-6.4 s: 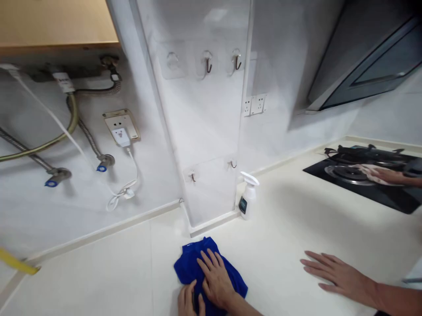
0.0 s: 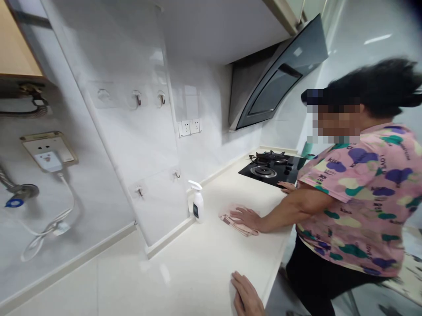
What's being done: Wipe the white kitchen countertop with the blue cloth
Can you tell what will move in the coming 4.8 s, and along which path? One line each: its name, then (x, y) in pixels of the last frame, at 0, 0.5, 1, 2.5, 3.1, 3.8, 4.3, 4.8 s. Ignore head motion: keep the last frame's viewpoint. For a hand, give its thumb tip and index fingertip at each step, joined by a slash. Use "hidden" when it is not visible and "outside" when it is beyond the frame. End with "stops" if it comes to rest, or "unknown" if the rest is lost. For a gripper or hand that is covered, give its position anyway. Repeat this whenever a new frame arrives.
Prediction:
blue cloth: hidden hidden (123, 310) (138, 306) (200, 310) (202, 308) (204, 307) (227, 305)

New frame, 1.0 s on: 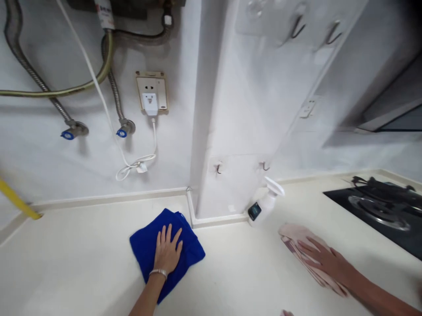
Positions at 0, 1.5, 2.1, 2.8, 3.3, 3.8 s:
blue cloth: (166, 250) (177, 256) (236, 309) (240, 310) (243, 311) outside
left hand: (180, 241)/(181, 228) (192, 251)/(191, 235) outside/(264, 306) unknown

